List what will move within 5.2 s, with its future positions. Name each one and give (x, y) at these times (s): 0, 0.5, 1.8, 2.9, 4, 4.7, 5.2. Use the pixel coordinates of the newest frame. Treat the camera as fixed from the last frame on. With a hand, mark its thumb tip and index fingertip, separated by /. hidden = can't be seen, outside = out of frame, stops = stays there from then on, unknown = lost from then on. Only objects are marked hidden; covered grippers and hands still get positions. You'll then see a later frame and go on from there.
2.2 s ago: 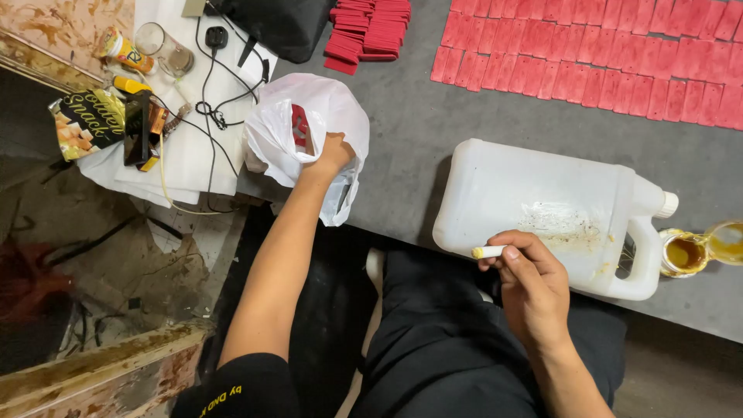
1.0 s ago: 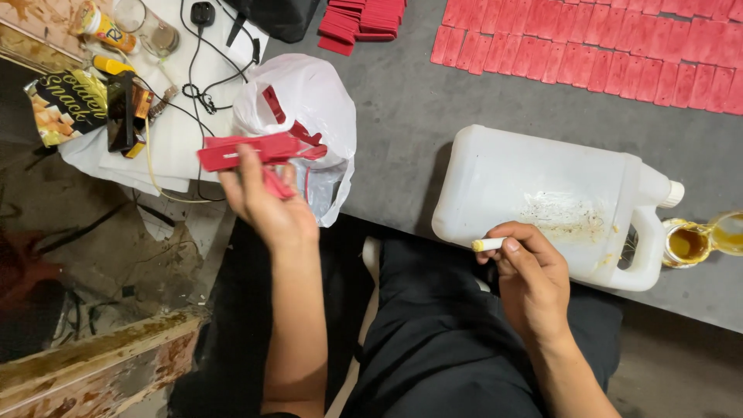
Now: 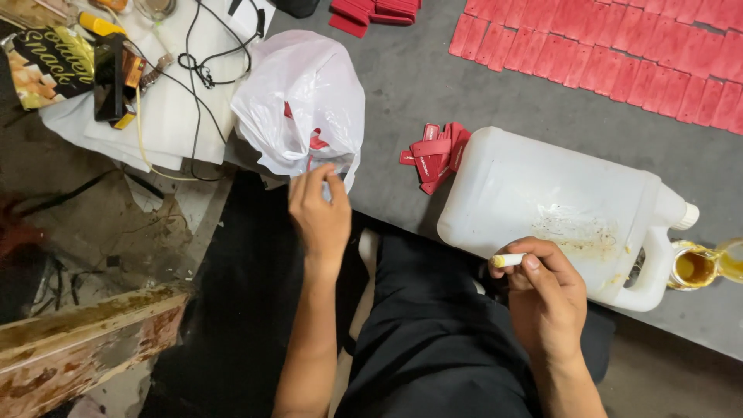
white glue applicator stick: (509, 260) (501, 258) (537, 265) (556, 276) (554, 275) stops
left hand: (326, 174)/(333, 167) (296, 143)/(296, 145) (417, 154)/(416, 153) (425, 139)/(423, 139) (429, 165)/(423, 152) (422, 137)/(424, 135) (421, 160)/(419, 146)
right hand: (528, 261)/(513, 251) (519, 258)/(505, 249) (558, 266)/(542, 256) (577, 279)/(560, 266) (573, 276)/(556, 265) stops

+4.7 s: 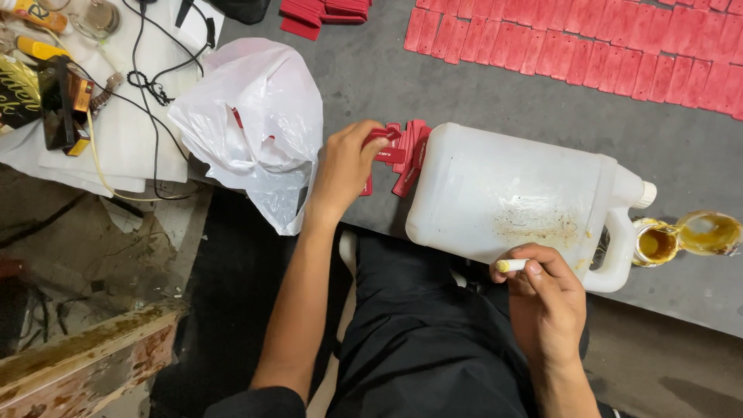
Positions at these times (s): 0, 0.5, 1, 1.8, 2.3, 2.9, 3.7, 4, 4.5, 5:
bunch of red tags: (389, 149) (388, 149) (370, 166) (372, 160) (371, 155) (391, 145) (381, 168) (372, 149) (364, 154) (355, 160)
left hand: (382, 139)/(383, 137) (388, 161)/(383, 147) (376, 169)/(357, 157) (372, 172)/(368, 147) (355, 170)/(369, 148) (371, 143)/(396, 134) (350, 166)/(372, 165) (374, 161)/(364, 149) (390, 147)/(380, 132) (407, 133)/(407, 125)

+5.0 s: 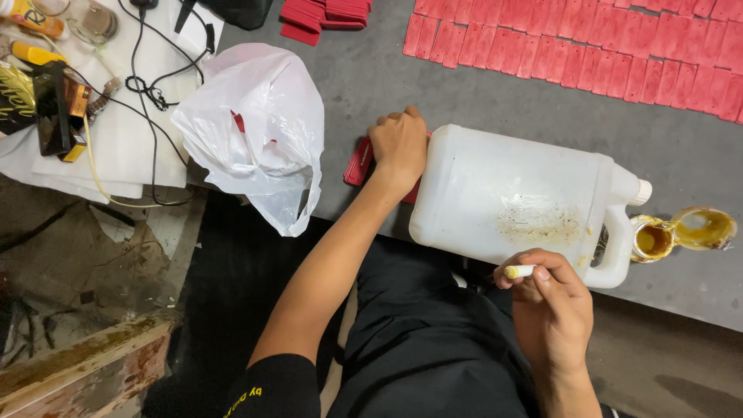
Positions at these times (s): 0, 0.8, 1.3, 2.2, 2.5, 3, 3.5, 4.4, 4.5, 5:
white glue applicator stick: (520, 272) (524, 270) (526, 272) (529, 272) (530, 273) (531, 275) (523, 272) (525, 270) (527, 270) (620, 209)
bunch of red tags: (360, 161) (360, 161) (360, 161) (360, 161) hidden hidden hidden (380, 159) (376, 157) (510, 177)
left hand: (407, 136)/(406, 128) (403, 137)/(410, 130) (403, 137)/(405, 140) (404, 131)/(407, 123) (398, 126)/(414, 113) (384, 126)/(407, 114) (370, 160)/(384, 131) (378, 171)/(374, 155) (374, 172)/(370, 153) (488, 181)/(521, 163)
right hand: (540, 271)/(522, 263) (542, 269)/(524, 263) (544, 272)/(527, 264) (545, 272)/(528, 264) (548, 272)/(530, 266) (550, 275)/(533, 267) (541, 271)/(525, 265) (543, 269)/(526, 261) (545, 269)/(528, 261) (636, 218)/(625, 205)

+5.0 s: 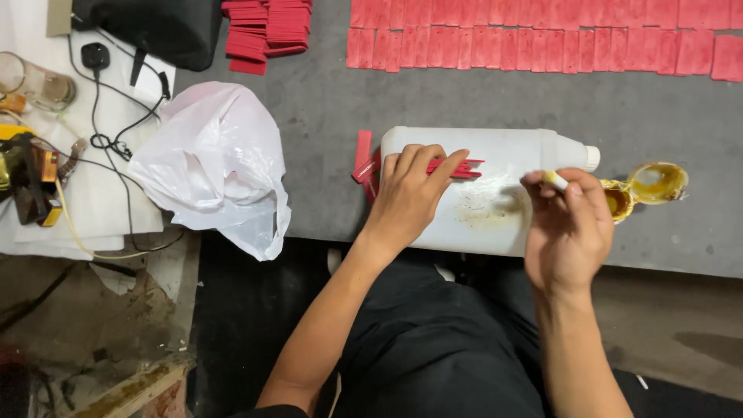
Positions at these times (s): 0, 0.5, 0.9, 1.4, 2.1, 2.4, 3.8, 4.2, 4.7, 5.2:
white glue applicator stick: (557, 181) (497, 145) (492, 147) (577, 180) (600, 199) (604, 201) (643, 227) (626, 211) (621, 205) outside
bunch of red tags: (455, 168) (466, 165) (467, 162) (446, 170) (441, 188) (466, 159) (474, 159) stops
red rectangular tag: hidden hidden hidden hidden hidden hidden (497, 215) (502, 209) (504, 205) (507, 203)
left hand: (437, 175)/(462, 154) (446, 176)/(470, 149) (447, 173)/(466, 149) (450, 185)/(465, 160) (437, 203)/(458, 172) (463, 173)/(483, 144) (496, 231)/(488, 220) (492, 221)/(494, 213) stops
right hand: (572, 187)/(561, 176) (512, 154)/(500, 142) (505, 155)/(492, 143) (594, 191)/(582, 173) (617, 209)/(605, 192) (621, 212)/(609, 193) (645, 237)/(653, 226) (627, 213)/(633, 205) (646, 202)/(638, 206) outside

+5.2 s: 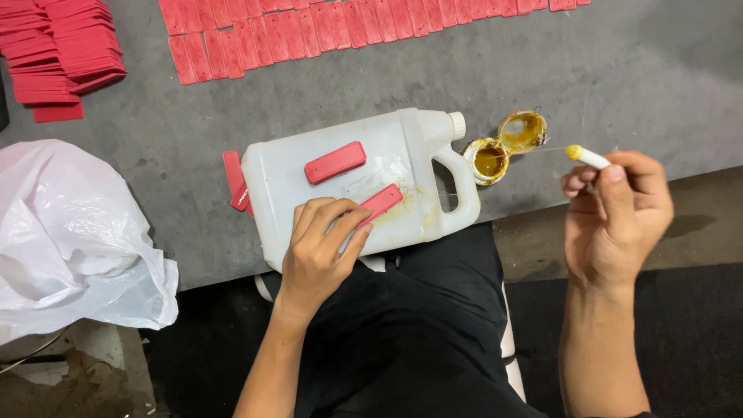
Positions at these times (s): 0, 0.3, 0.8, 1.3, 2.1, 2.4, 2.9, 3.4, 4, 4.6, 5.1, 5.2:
white glue applicator stick: (589, 158) (692, 173) (508, 182) (394, 200) (358, 222) (349, 225) (348, 221) (357, 223) (366, 224) (378, 208) (386, 195) (393, 189)
left hand: (366, 219)/(367, 214) (361, 217)/(366, 214) (349, 221)/(345, 215) (356, 222)/(348, 217) (316, 217)/(333, 205) stops
right hand: (608, 167)/(610, 163) (704, 201)/(718, 182) (527, 184)/(522, 178) (404, 209)/(398, 205) (371, 231)/(365, 230) (363, 233)/(357, 232) (362, 225)/(356, 226) (371, 233)/(365, 230) (379, 233)/(374, 232) (389, 214)/(383, 213) (400, 202)/(392, 199) (405, 194)/(397, 193)

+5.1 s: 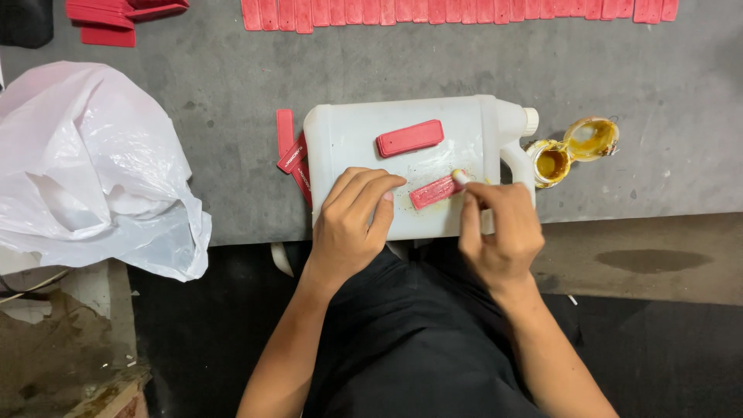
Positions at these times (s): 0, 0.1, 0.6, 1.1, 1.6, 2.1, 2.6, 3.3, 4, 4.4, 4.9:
white glue applicator stick: (462, 179) (471, 174) (475, 174) (471, 191) (472, 180) (449, 204) (458, 192) (432, 197) (427, 211) (430, 214) (503, 226)
left hand: (385, 186)/(405, 180) (385, 186)/(405, 180) (385, 187)/(405, 181) (385, 187)/(405, 181) (385, 186)/(405, 180) (385, 187)/(405, 181) (386, 186)/(404, 180) (386, 186)/(404, 180) (386, 186)/(404, 180) (388, 188)/(406, 180) (420, 216)/(410, 189)
right hand: (475, 188)/(467, 184) (483, 181)/(476, 179) (488, 181)/(483, 179) (480, 200)/(476, 199) (484, 186)/(477, 186) (458, 214)/(453, 216) (463, 203)/(458, 204) (446, 204)/(440, 202) (437, 222)/(430, 222) (429, 227)/(422, 227) (515, 233)/(516, 229)

